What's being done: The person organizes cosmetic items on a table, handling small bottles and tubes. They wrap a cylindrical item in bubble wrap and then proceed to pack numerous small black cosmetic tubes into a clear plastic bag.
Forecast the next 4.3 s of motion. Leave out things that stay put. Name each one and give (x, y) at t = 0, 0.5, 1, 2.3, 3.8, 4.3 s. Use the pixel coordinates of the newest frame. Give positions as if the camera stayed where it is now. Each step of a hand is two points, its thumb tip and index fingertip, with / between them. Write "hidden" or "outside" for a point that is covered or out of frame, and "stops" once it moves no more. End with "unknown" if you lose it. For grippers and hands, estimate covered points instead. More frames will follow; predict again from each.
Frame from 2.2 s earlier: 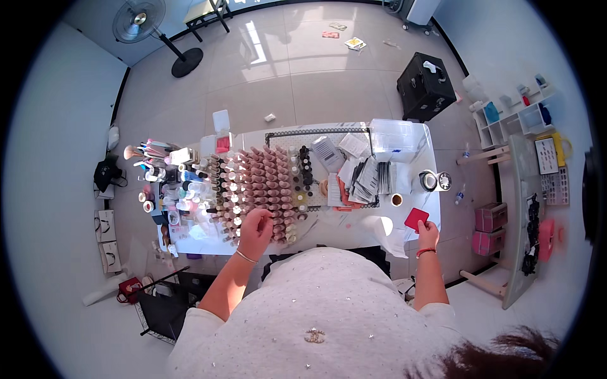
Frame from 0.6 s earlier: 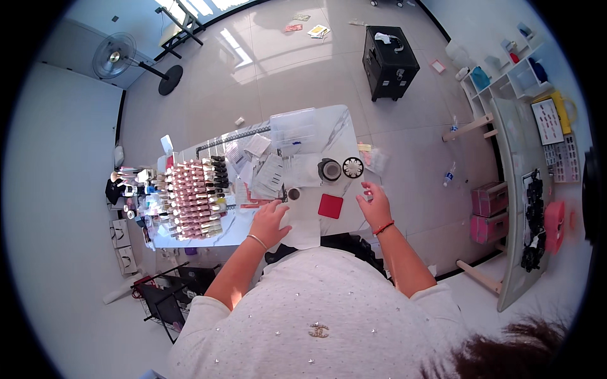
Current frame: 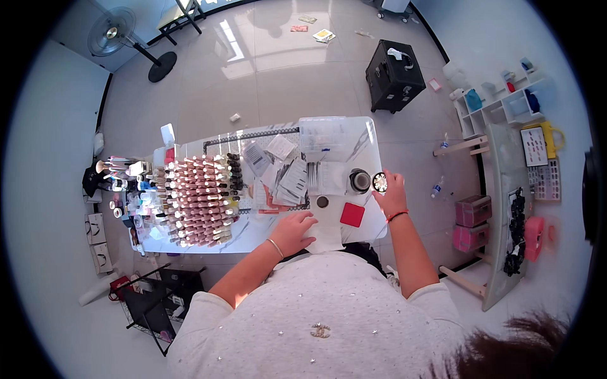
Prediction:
round black container with white flower-like pattern: (380, 182) (383, 173) (403, 202) hidden (392, 196) (392, 196)
roll of crinkled silver foil: (359, 180) (359, 180) (354, 177) (394, 223) (417, 233) (413, 232)
left hand: (312, 238)/(315, 222) (318, 222)/(319, 206) (350, 193)/(350, 181) (375, 213)/(381, 198) (372, 254)/(389, 207) (382, 255)/(401, 223)
right hand: (374, 193)/(385, 170) (379, 184)/(387, 162) (397, 213)/(403, 189) (399, 207)/(379, 198) (471, 218)/(475, 215) (449, 218)/(452, 210)

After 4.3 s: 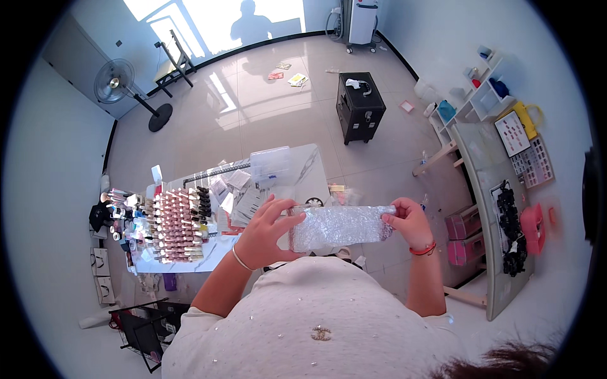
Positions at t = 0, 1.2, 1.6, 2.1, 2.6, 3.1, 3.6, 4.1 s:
roll of crinkled silver foil: (327, 228) (336, 252) (337, 248) (335, 246) (329, 238) (334, 233) (331, 236) (333, 239)
left hand: (300, 252)/(305, 217) (318, 278)/(331, 246) (315, 270)/(328, 241) (316, 266)/(327, 235) (322, 281)/(316, 221) (326, 259)/(338, 207) (314, 256)/(330, 208) (311, 259)/(324, 209)
right hand: (385, 216)/(389, 208) (342, 245)/(352, 244) (347, 243)/(360, 243) (346, 243)/(360, 244) (349, 234)/(333, 204) (330, 227)/(331, 191) (329, 232)/(330, 210) (345, 239)/(360, 232)

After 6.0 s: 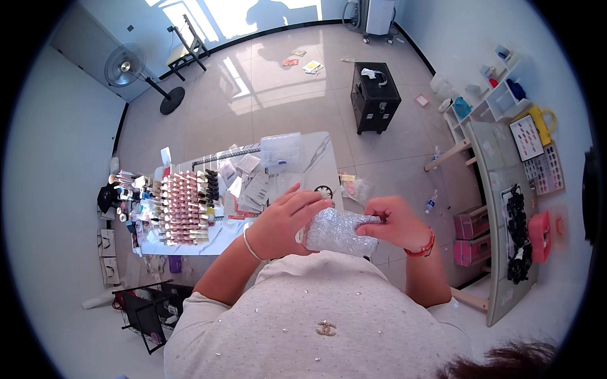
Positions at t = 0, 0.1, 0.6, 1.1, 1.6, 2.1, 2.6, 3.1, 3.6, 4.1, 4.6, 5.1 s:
roll of crinkled silver foil: (334, 231) (333, 231) (331, 235) (339, 234) (335, 219) (333, 224) (339, 207) (327, 210) (322, 219) (317, 217) (346, 176) (322, 183)
left hand: (314, 248)/(331, 204) (312, 249)/(327, 204) (316, 262)/(328, 204) (338, 268)/(339, 195) (324, 242)/(333, 193) (330, 248)/(329, 198) (339, 240)/(334, 185) (330, 237)/(333, 212) (325, 239)/(322, 208) (323, 237)/(319, 199) (283, 210)/(277, 194) (278, 218)/(275, 209)
right hand: (358, 233)/(366, 224) (362, 230)/(373, 227) (359, 227)/(366, 226) (357, 227)/(343, 216) (338, 216)/(340, 206) (344, 222)/(339, 206) (341, 212)/(345, 187) (325, 227)/(336, 191) (319, 236)/(324, 204) (316, 235)/(316, 197) (346, 187)/(356, 165) (325, 193)/(330, 173)

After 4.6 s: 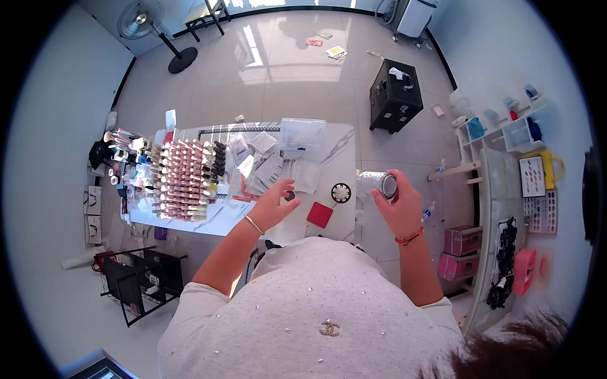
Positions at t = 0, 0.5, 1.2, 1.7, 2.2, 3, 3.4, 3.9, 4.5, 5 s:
roll of crinkled silver foil: (378, 184) (347, 183) (325, 177) (324, 180) (326, 181) (323, 178) (322, 177) (322, 177) hidden hidden
left hand: (299, 203)/(294, 183) (289, 208)/(288, 198) (280, 210)/(279, 201) (284, 209)/(285, 198) (314, 207)/(325, 184) (334, 202)/(344, 176) (353, 204)/(362, 178) (410, 223)/(423, 209) (442, 223)/(451, 219) (476, 233)/(478, 234)
right hand: (374, 193)/(388, 173) (346, 192)/(354, 173) (327, 187)/(329, 173) (323, 194)/(330, 171) (341, 203)/(348, 185) (410, 206)/(412, 202) (409, 291)/(404, 293) (384, 311)/(379, 313) (433, 290)/(430, 290) (443, 305)/(442, 305)

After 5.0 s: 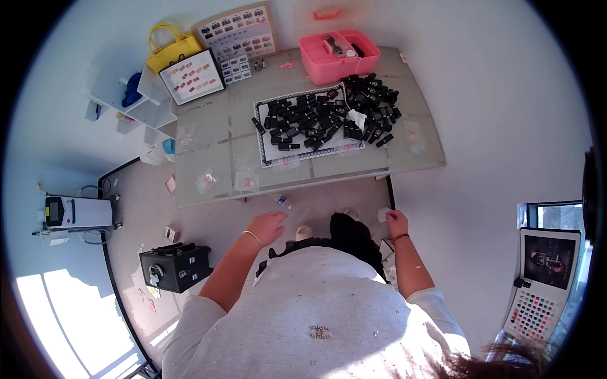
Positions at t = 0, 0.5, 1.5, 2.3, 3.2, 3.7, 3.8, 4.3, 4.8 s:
small clear plastic bag: (348, 150) (348, 150) (351, 149) (393, 133) (386, 134) (385, 134) (379, 133) (371, 128) (375, 125)
left hand: (283, 228)/(286, 217) (338, 185)/(340, 176) (352, 148)/(354, 144) (390, 130)/(394, 132) (390, 138)/(391, 133) (388, 145)/(389, 129) (386, 143)/(385, 125) (380, 139)/(380, 121) (383, 135)/(380, 115)
right hand: (387, 213)/(388, 211) (414, 154)/(414, 146) (417, 140)/(418, 139) (411, 136)/(415, 124) (400, 138)/(401, 131) (399, 137)/(398, 129) (404, 135)/(404, 127) (408, 153)/(408, 148) (404, 128)/(404, 126)

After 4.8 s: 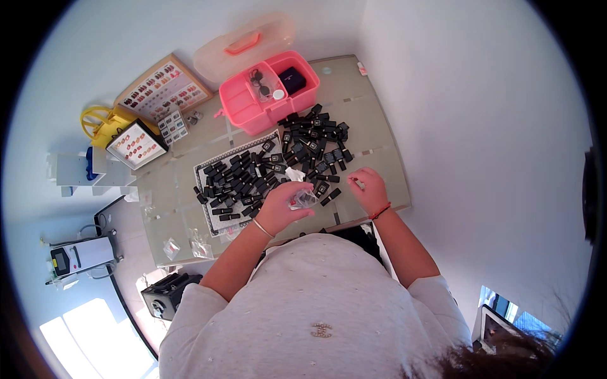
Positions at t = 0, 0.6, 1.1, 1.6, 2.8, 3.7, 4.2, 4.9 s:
right hand: (351, 183)/(351, 180) (353, 175)/(353, 171) (364, 185)/(362, 184) (323, 193)/(321, 187) (363, 199)/(363, 197) (342, 197)/(342, 190) (342, 193)/(339, 183) (344, 204)/(346, 202)

